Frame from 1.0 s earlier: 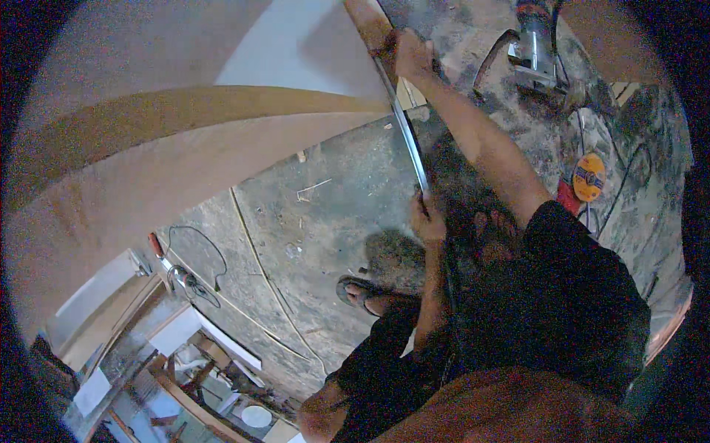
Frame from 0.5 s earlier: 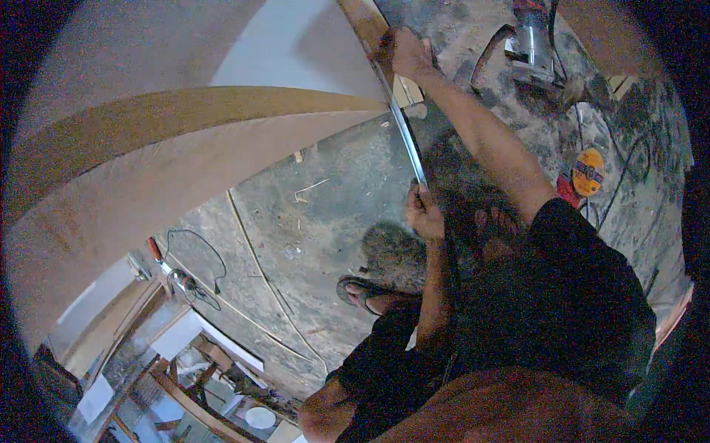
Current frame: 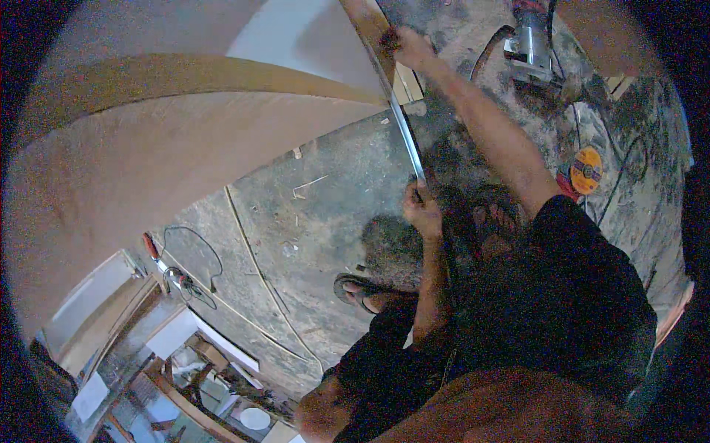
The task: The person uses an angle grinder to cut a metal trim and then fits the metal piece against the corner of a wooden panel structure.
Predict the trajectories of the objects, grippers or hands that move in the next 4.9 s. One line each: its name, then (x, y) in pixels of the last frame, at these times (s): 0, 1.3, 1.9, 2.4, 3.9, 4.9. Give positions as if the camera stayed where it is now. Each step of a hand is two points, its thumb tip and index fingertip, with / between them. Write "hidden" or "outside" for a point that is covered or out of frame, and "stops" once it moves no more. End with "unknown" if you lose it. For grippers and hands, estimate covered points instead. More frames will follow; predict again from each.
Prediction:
left hand: (421, 179)/(425, 182) (415, 162)/(412, 160) (410, 151)/(406, 151) (406, 127)/(402, 126) (410, 138)/(400, 128) (428, 187)/(419, 180)

